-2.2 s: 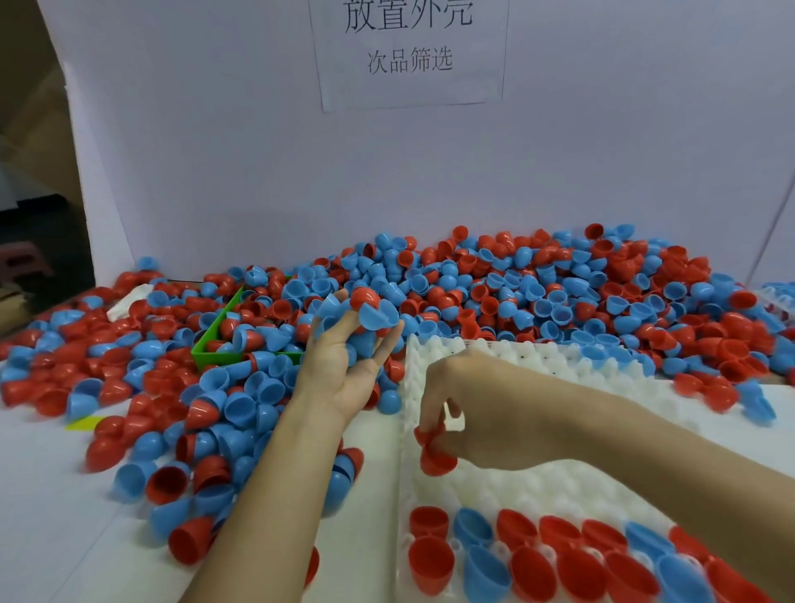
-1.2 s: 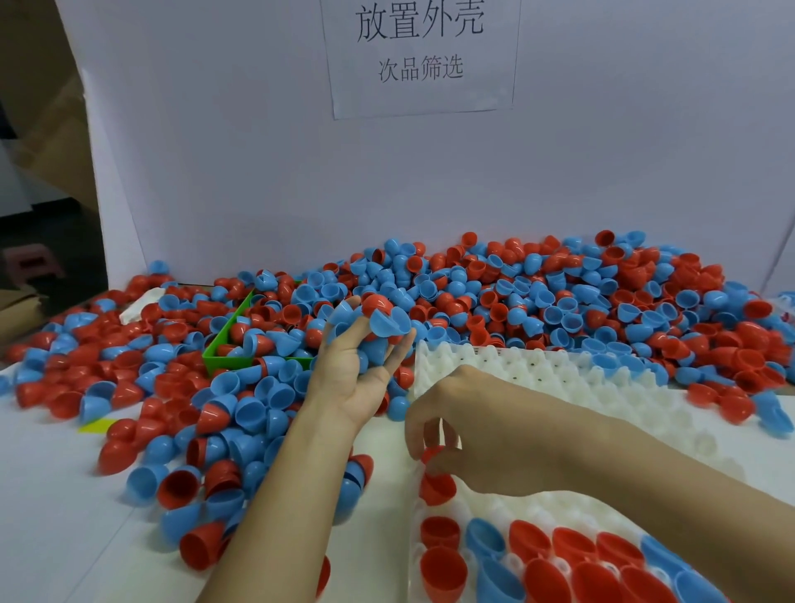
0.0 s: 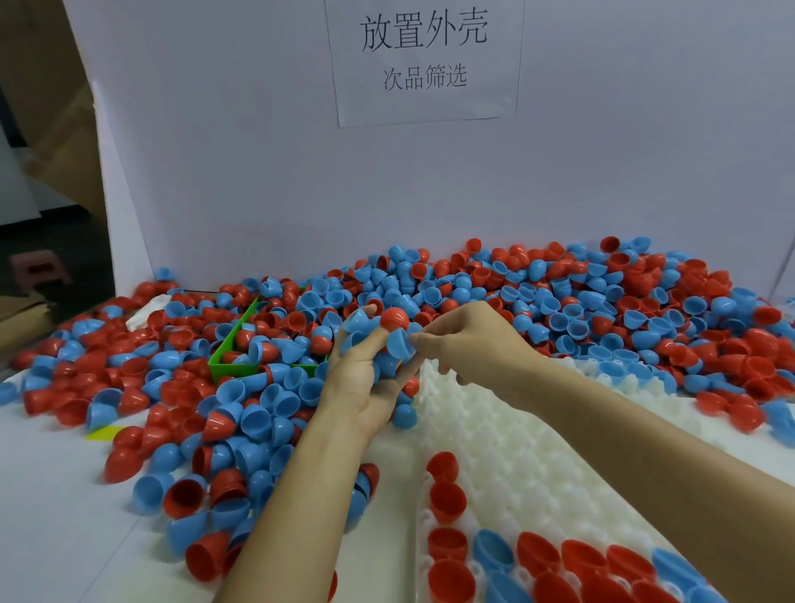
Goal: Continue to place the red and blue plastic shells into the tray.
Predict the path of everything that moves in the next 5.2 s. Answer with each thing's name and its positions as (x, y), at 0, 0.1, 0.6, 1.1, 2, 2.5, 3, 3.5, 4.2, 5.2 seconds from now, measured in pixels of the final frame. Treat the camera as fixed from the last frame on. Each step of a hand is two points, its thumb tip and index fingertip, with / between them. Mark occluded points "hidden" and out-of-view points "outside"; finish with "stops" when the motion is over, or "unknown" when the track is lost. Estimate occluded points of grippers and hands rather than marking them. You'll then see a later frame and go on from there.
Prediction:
handful of blue and red shells: (379, 338) (378, 339) (377, 337) (381, 342) (383, 343) (395, 346) (395, 348) stops
pair of blue shells: (401, 344) (402, 346) (442, 357) (494, 477) (482, 495) stops
red plastic shell: (395, 320) (397, 321) (389, 321) (390, 322) (393, 324) (419, 332) (443, 316) (436, 308) hidden hidden
left hand: (397, 323)/(384, 306) (399, 326)/(382, 306) (400, 321)/(382, 306) (402, 321)/(384, 306) (405, 323)/(387, 307) (425, 332)/(410, 313) (421, 332)/(406, 317) (419, 337)/(401, 321) (426, 335)/(416, 316) (420, 335)/(407, 319)
right hand: (404, 330)/(408, 351) (402, 335)/(404, 348) (454, 354)/(440, 349) (489, 444)/(477, 471) (468, 481)/(466, 473) (415, 337)/(411, 305) (449, 304)/(439, 303) (452, 309)/(423, 310) (438, 325)/(435, 333) (432, 325)/(430, 332)

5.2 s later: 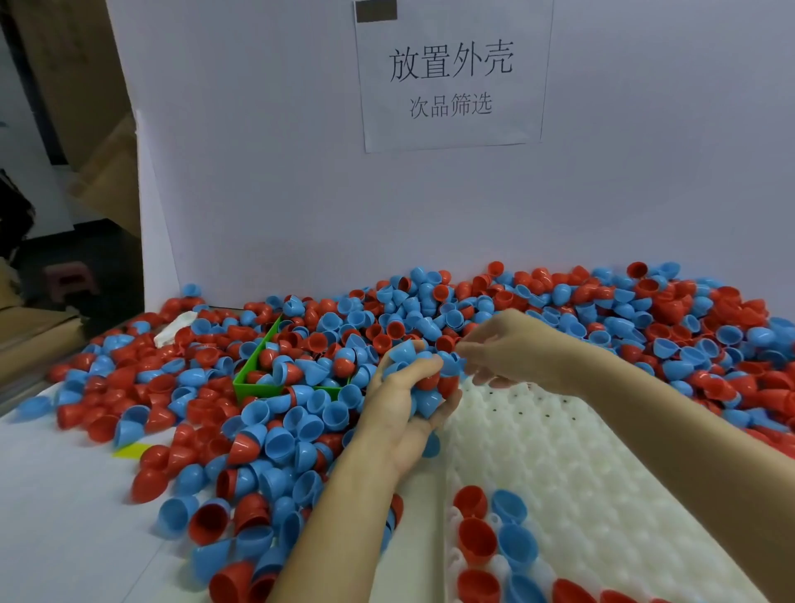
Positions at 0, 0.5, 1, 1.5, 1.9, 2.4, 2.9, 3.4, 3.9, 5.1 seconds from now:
blue plastic shell: (452, 364) (483, 352) (412, 254) hidden hidden hidden hidden hidden hidden hidden
pair of red shells: hidden hidden hidden (452, 373) (450, 378) (447, 378) (452, 388) (540, 454) (555, 541) (555, 536)
left hand: (446, 362)/(432, 344) (441, 360)/(426, 344) (445, 367)/(428, 350) (451, 363)/(441, 337) (438, 352)/(434, 346) (428, 349)/(430, 351) (436, 350)/(433, 344) (430, 353)/(425, 349) (426, 354)/(421, 349) (440, 368)/(435, 351)
right hand: (458, 352)/(455, 358) (487, 352)/(474, 350) (483, 297)/(460, 237) (449, 364)/(479, 391) (444, 368)/(448, 377) (457, 352)/(444, 367) (447, 377)/(437, 374) (523, 442)/(519, 441) (538, 545)/(557, 533) (548, 143)/(577, 127)

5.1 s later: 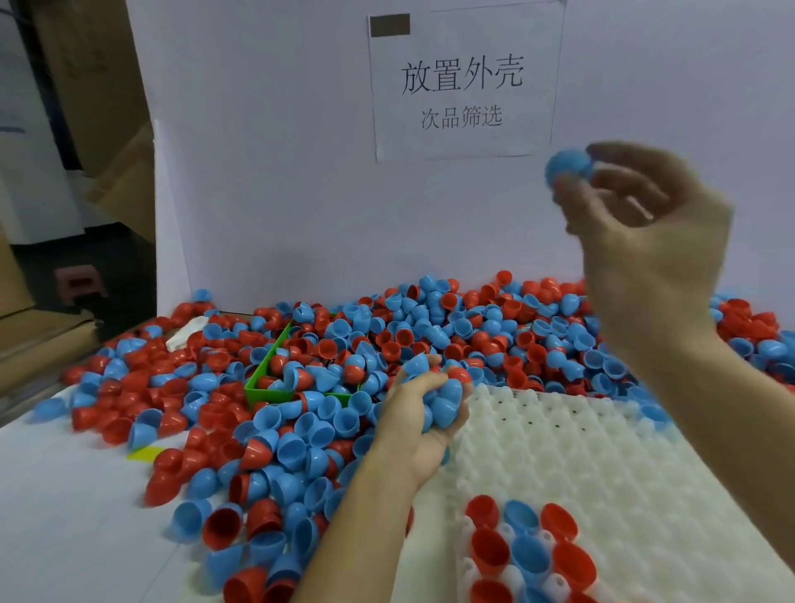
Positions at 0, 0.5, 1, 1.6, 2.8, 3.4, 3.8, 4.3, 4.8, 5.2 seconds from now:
handful of blue and red shells: (439, 392) (437, 394) (443, 394) (437, 396) (433, 399) (441, 399) (450, 398) (445, 392) (442, 399) (460, 405)
pair of red shells: hidden hidden (467, 368) (463, 378) (606, 488) (608, 558) stops
blue plastic shell: hidden hidden hidden hidden hidden hidden (442, 365) (527, 283) (365, 271) hidden
left hand: (451, 376)/(445, 360) (450, 375)/(445, 362) (457, 369)/(458, 355) (446, 369)/(446, 354) (439, 378)/(444, 360) (449, 379)/(455, 361) (463, 379)/(467, 360) (453, 380)/(464, 366) (447, 386)/(457, 373) (459, 377)/(468, 390)
right hand: (564, 159)/(592, 144) (447, 373)/(444, 359) (462, 377)/(459, 363) (470, 392)/(460, 383) (586, 479)/(577, 471) (588, 538)/(578, 527) (486, 354)/(481, 360) (546, 276)/(541, 266) (460, 253)/(431, 205) (429, 366)/(433, 356)

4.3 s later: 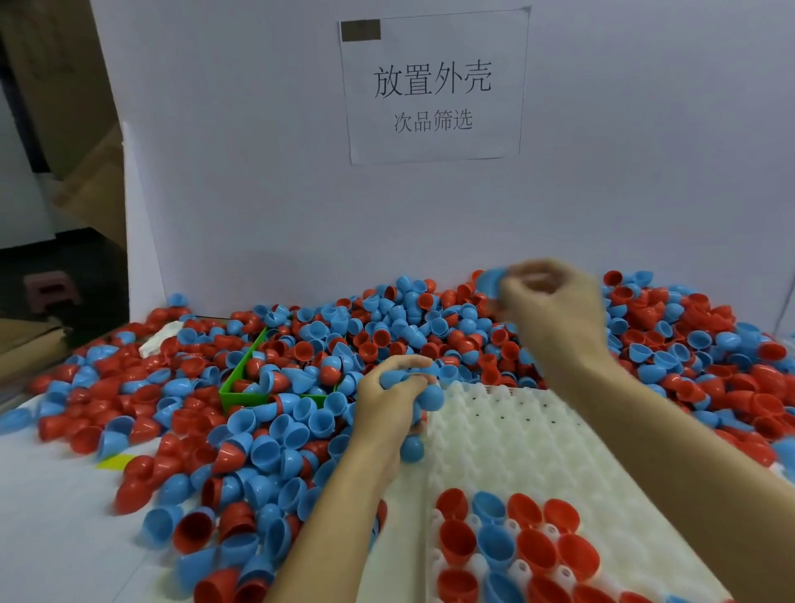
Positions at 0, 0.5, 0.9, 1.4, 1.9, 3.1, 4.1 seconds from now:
handful of blue and red shells: (417, 390) (415, 397) (432, 402) (420, 392) (415, 400) (408, 398) (417, 386)
blue plastic shell: (492, 282) (335, 272) hidden hidden hidden hidden hidden
blue plastic shell: hidden hidden (408, 377) (442, 336) (405, 134) hidden hidden
left hand: (426, 378)/(435, 364) (420, 384)/(429, 371) (432, 374)/(439, 388) (422, 368)/(428, 358) (411, 369)/(421, 369) (424, 354)/(430, 357) (437, 359)/(444, 366)
right hand: (510, 275)/(505, 266) (426, 254)/(398, 207) (400, 365)/(404, 355) (446, 331)/(432, 327) (404, 211)/(437, 137) (454, 352)/(436, 380) (456, 356)/(460, 355)

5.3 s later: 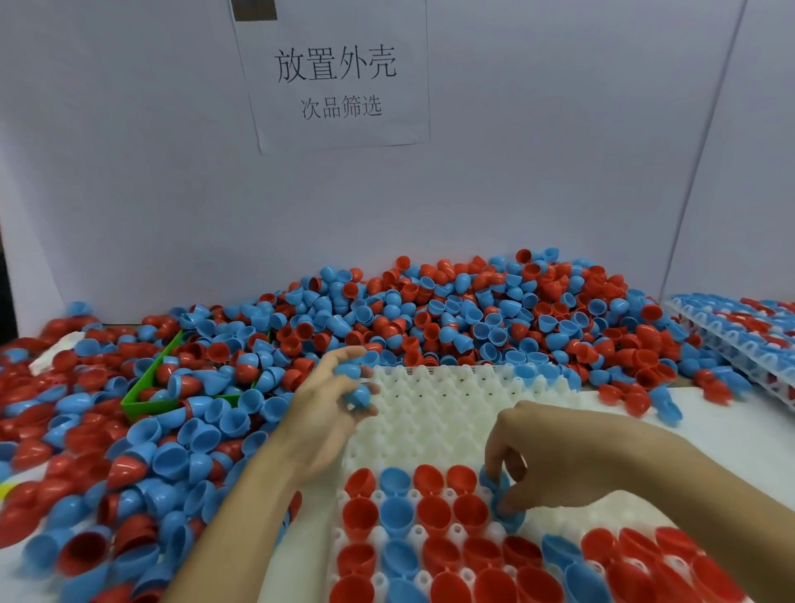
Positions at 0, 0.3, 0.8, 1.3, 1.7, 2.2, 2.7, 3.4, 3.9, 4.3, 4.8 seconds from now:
handful of blue and red shells: (355, 383) (375, 369) hidden hidden hidden hidden hidden hidden hidden hidden hidden
pair of blue shells: hidden hidden (378, 379) (390, 385) (509, 429) (535, 500) (531, 486) stops
handful of mostly red shells: hidden hidden hidden hidden hidden hidden hidden hidden hidden (410, 294) (385, 265)
left hand: (360, 380)/(371, 353) (397, 381)/(376, 356) (382, 367)/(379, 361) (356, 353)/(379, 357) (349, 355)/(369, 358) (346, 359)/(367, 362) (335, 369)/(356, 364) (458, 311)/(439, 267) (447, 334)/(429, 287) (426, 324)/(420, 290) (391, 266)/(389, 256)
right hand: (484, 495)/(476, 474) (402, 373)/(404, 376) (389, 365)/(391, 381) (387, 386)/(366, 371) (508, 423)/(493, 423) (535, 498)/(530, 479) (567, 375)/(551, 373) (622, 381)/(601, 366) (618, 385)/(597, 370) stops

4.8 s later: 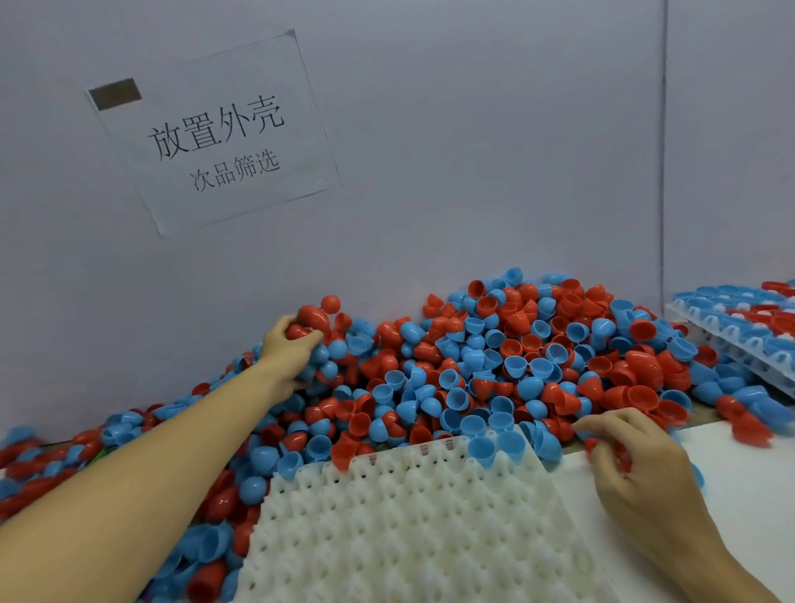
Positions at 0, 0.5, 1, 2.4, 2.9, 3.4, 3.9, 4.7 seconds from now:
handful of mostly red shells: (313, 332) (311, 334) (384, 343) (309, 389) (335, 405) (347, 422) (325, 411) (287, 537)
pair of blue shells: hidden hidden hidden (355, 378) (360, 383) (398, 397) (482, 505) outside
left hand: (320, 332)/(315, 320) (321, 345)/(316, 324) (382, 350)/(389, 322) (356, 397)/(343, 363) (357, 403)/(367, 372) (352, 418)/(363, 387) (331, 404)/(338, 379) (301, 548)/(308, 501)
right hand: (603, 447)/(575, 434) (602, 452)/(575, 436) (535, 370)/(510, 371) (376, 379)/(366, 370) (373, 377)/(372, 370) (409, 388)/(385, 381) (470, 496)/(461, 497) outside

